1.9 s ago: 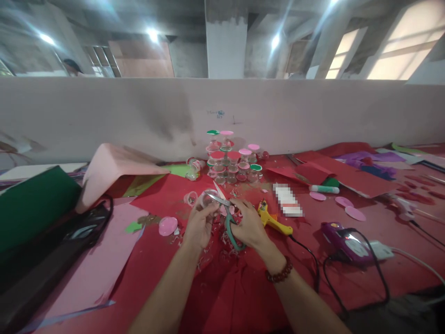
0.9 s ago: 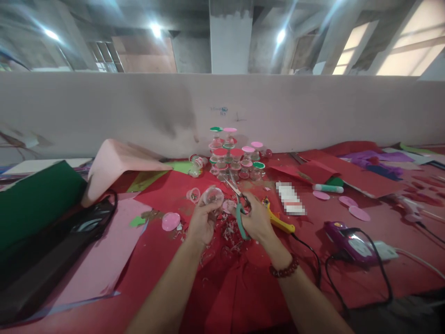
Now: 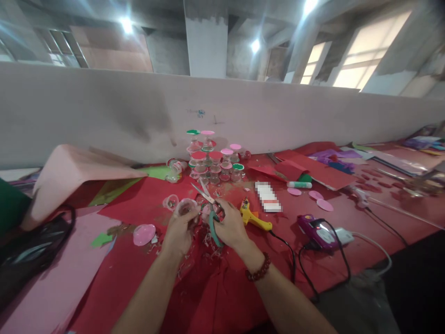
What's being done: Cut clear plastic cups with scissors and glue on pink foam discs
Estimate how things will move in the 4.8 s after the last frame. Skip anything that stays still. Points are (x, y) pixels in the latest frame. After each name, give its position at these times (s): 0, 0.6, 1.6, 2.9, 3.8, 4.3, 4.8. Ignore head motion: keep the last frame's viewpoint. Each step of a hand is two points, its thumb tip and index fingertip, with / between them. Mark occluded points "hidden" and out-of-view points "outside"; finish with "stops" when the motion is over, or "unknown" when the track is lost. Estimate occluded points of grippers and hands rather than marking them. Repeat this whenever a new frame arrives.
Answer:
small clear plastic cup: (188, 208) (202, 210) (191, 203) (186, 204) (186, 203) (182, 200) (180, 200)
left hand: (202, 208)/(192, 205) (207, 216)/(207, 207) (202, 209)/(193, 201) (199, 209)/(191, 202) (195, 209)/(187, 199) (190, 206)/(183, 201) (188, 206)/(180, 204)
right hand: (208, 216)/(211, 203) (208, 212)/(211, 204) (212, 218)/(214, 203) (216, 220)/(210, 204) (214, 219)/(212, 203) (217, 218)/(210, 208) (208, 217)/(208, 207)

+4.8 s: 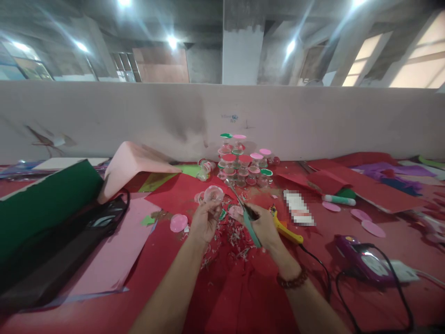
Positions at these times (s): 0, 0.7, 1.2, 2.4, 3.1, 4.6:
left hand: (220, 203)/(213, 200) (221, 202)/(214, 194) (221, 202)/(215, 194) (221, 201)/(213, 195) (220, 200)/(212, 191) (222, 200)/(214, 190)
right hand: (237, 216)/(237, 207) (244, 219)/(237, 206) (246, 222)/(238, 208) (241, 219)/(239, 203) (246, 223)/(238, 206) (239, 218)/(235, 216)

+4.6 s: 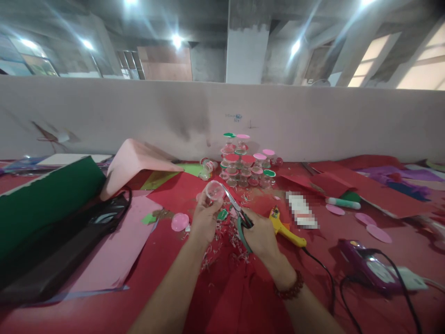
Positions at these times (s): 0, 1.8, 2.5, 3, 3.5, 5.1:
green-handled scissors: (241, 214) (244, 205) (239, 204) (235, 204) (234, 204) (246, 206)
small clear plastic cup: (215, 191) (220, 194) (220, 196) (219, 197) (221, 199) (224, 196)
left hand: (225, 200)/(216, 189) (223, 198)/(222, 196) unknown
right hand: (241, 219)/(237, 217) (241, 219)/(241, 205) (243, 212)/(242, 202) (244, 207)/(246, 218) (245, 208)/(248, 221) (240, 219)/(239, 209)

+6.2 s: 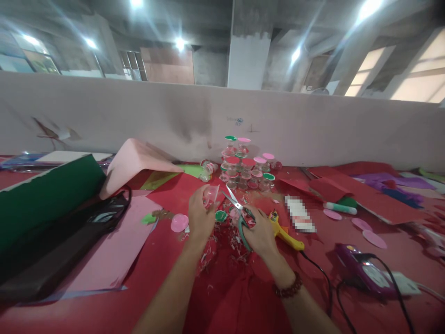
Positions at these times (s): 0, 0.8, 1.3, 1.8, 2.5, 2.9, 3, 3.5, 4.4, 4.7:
small clear plastic cup: (211, 196) (214, 195) (222, 199) (226, 202) stops
left hand: (217, 201)/(210, 186) (221, 202)/(213, 188) (231, 208)/(225, 195) (236, 210)/(231, 198) (233, 209)/(228, 195) (235, 210)/(229, 196) (236, 210)/(231, 197) (234, 210)/(228, 194) (237, 211)/(232, 197) (234, 210)/(228, 195)

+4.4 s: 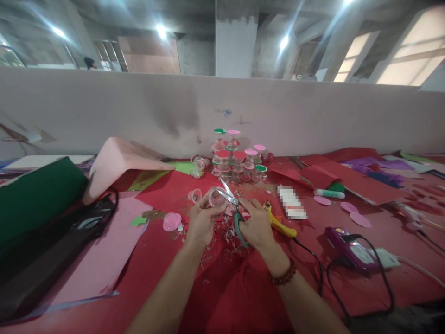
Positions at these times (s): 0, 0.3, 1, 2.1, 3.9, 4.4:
left hand: (228, 205)/(222, 192) (225, 205)/(218, 190) (228, 207)/(223, 192) (225, 205)/(219, 191) (230, 207)/(220, 190) (218, 199)/(210, 183)
right hand: (241, 215)/(236, 200) (234, 216)/(231, 205) (241, 212)/(235, 202) (236, 212)/(235, 204) (244, 212)/(245, 195) (241, 213)/(239, 198)

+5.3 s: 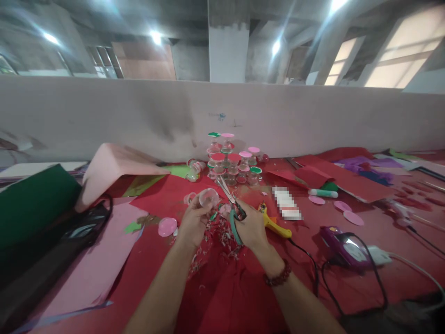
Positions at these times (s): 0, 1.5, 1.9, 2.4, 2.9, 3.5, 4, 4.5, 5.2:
green-handled scissors: (233, 205) (228, 216) (235, 205) (230, 209) (232, 208) (232, 207) (235, 204) (231, 208) (241, 205)
small clear plastic cup: (209, 199) (205, 194) (205, 195) (206, 196) (209, 196) (212, 193) (218, 188) (213, 188) (215, 190)
left hand: (214, 204)/(209, 193) (212, 200)/(205, 189) (211, 200)/(205, 189) (213, 202)/(206, 189) (214, 202)/(209, 190) (217, 198)/(212, 187) (222, 192)/(216, 182) (217, 191)/(212, 182) (217, 195)/(212, 185)
right hand: (230, 212)/(230, 208) (219, 222)/(222, 224) (227, 212)/(227, 210) (233, 216)/(230, 203) (234, 216)/(231, 203) (233, 215)/(231, 202) (233, 212)/(233, 201) (227, 216)/(228, 216) (231, 207)/(232, 204)

